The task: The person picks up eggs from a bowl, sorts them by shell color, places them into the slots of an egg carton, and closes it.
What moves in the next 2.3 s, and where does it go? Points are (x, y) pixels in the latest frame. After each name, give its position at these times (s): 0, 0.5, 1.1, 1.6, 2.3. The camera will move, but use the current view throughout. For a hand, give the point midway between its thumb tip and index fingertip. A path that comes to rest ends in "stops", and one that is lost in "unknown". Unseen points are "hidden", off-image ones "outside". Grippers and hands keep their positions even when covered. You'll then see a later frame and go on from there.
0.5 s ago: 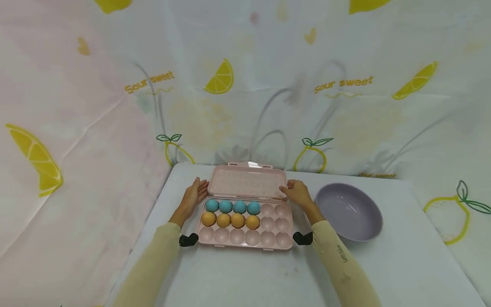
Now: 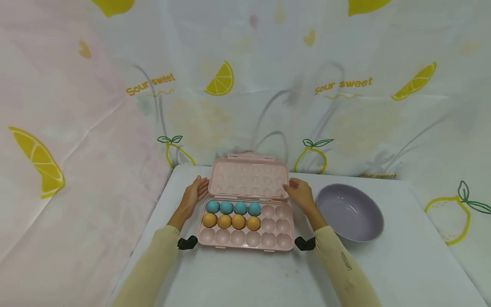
pink plastic egg carton: (248, 200) (248, 199) (247, 209) (246, 225) (248, 227)
left hand: (199, 177) (194, 174) (194, 187) (204, 222) (217, 237)
right hand: (283, 182) (291, 174) (291, 189) (280, 230) (264, 245)

